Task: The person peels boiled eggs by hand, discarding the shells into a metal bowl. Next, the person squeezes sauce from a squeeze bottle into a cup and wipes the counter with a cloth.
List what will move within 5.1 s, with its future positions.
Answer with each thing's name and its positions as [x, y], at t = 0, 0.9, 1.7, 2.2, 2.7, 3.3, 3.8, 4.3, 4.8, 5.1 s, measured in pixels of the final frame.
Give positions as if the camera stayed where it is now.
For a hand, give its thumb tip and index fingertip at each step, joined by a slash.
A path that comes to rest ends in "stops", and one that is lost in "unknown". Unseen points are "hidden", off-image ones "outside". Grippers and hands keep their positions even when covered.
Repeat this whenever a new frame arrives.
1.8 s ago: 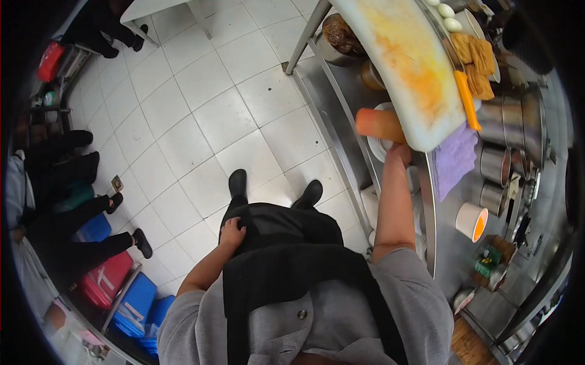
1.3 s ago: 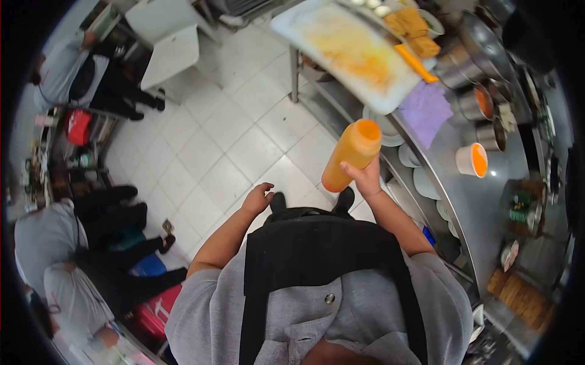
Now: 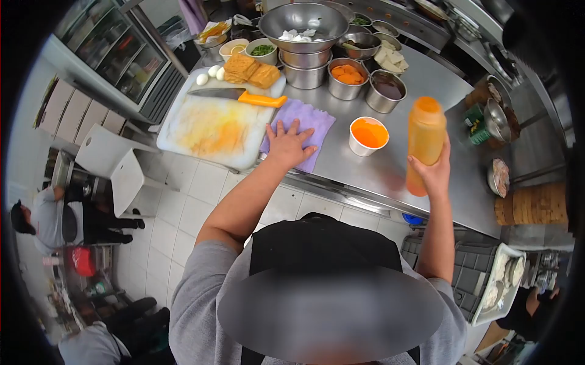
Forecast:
large orange sauce squeeze bottle: [425, 144] [430, 125] [409, 85] [404, 84] [402, 84] [408, 90] [408, 87] [407, 86] [398, 79] [406, 80]
left hand: [314, 147]/[309, 127] [317, 142]/[314, 119] [394, 125]/[389, 95] [403, 123]/[398, 84] [405, 121]/[401, 84] [404, 125]/[399, 86] [414, 125]/[410, 90] [412, 127]/[399, 79] [400, 117]/[393, 78] [404, 119]/[411, 93]
right hand: [412, 155]/[440, 126] [427, 127]/[402, 107] [409, 93]/[453, 69] [391, 89]/[408, 75] [391, 87]/[408, 75] [394, 94]/[408, 75] [395, 89]/[413, 77] [392, 90]/[415, 75] [389, 96]/[408, 73] [392, 96]/[403, 78]

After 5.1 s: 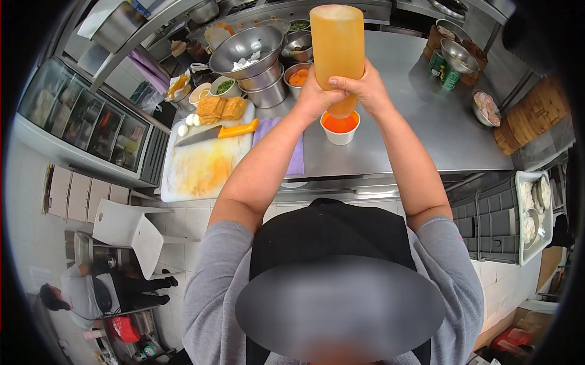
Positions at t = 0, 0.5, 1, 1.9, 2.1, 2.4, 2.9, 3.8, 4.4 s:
large orange sauce squeeze bottle: [339, 57] [347, 47] [350, 61] [339, 56] [338, 57] [341, 59] [332, 55] [341, 44] [341, 58]
left hand: [352, 90]/[349, 66] [360, 89]/[348, 62] [356, 97]/[336, 61] [358, 105]/[352, 81] [355, 99]/[350, 81] [357, 95]/[350, 79] [353, 92]/[328, 65] [360, 93]/[350, 59] [356, 105]/[348, 75]
right hand: [331, 76]/[338, 57] [334, 75]/[347, 48] [332, 84]/[352, 58] [329, 92]/[333, 64] [328, 86]/[338, 62] [330, 84]/[340, 64] [335, 66]/[347, 54] [329, 81]/[342, 54] [328, 90]/[344, 64]

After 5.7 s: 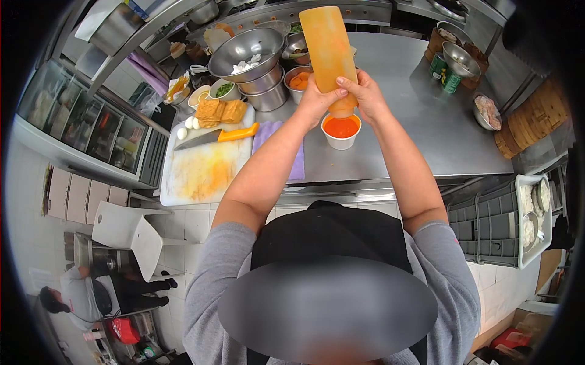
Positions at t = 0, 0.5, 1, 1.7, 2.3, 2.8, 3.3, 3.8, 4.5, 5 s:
large orange sauce squeeze bottle: [331, 57] [326, 58] [337, 56] [338, 59] [346, 57] [339, 64] [339, 62] [339, 49] [341, 65] [325, 61]
left hand: [347, 84]/[337, 69] [340, 80]/[330, 69] [357, 94]/[328, 66] [349, 101]/[343, 76] [352, 104]/[338, 73] [352, 103]/[342, 79] [353, 104]/[323, 73] [358, 100]/[326, 57] [356, 106]/[340, 78] [344, 77]/[335, 72]
right hand: [339, 75]/[342, 69] [333, 69]/[336, 69] [336, 75]/[352, 65] [336, 88]/[342, 67] [334, 88]/[342, 64] [331, 90]/[339, 72] [331, 83]/[348, 68] [329, 89]/[343, 56] [332, 93]/[334, 73] [344, 70]/[340, 64]

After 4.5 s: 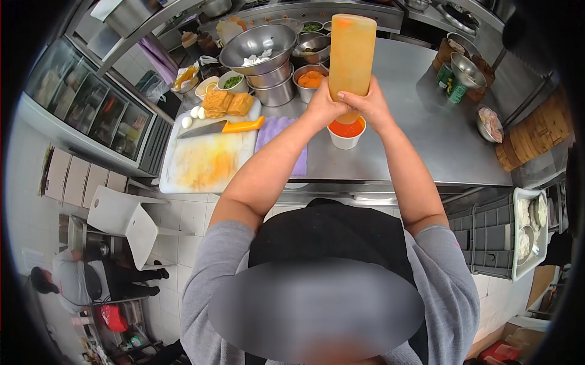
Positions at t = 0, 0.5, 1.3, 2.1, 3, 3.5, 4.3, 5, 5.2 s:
large orange sauce squeeze bottle: [351, 66] [336, 61] [309, 76] [175, 144] [177, 152] stops
purple cleaning cloth: [281, 144] [281, 144] [281, 144] [281, 144] [320, 168] [396, 141] [338, 181] [282, 144] [278, 145]
left hand: [363, 106]/[349, 78] [354, 77]/[345, 72] [282, 81]/[290, 95] [191, 142]/[164, 147] [211, 170]/[194, 171] [314, 154]/[311, 151] [273, 215]/[277, 217] [256, 236]/[260, 230] [262, 228]/[266, 222]
right hand: [341, 91]/[344, 72] [354, 70]/[350, 64] [306, 99]/[305, 56] [303, 156]/[298, 146] [319, 182]/[304, 170] [388, 138]/[384, 125] [339, 182]/[334, 167] [258, 151]/[266, 129] [260, 153]/[268, 133]

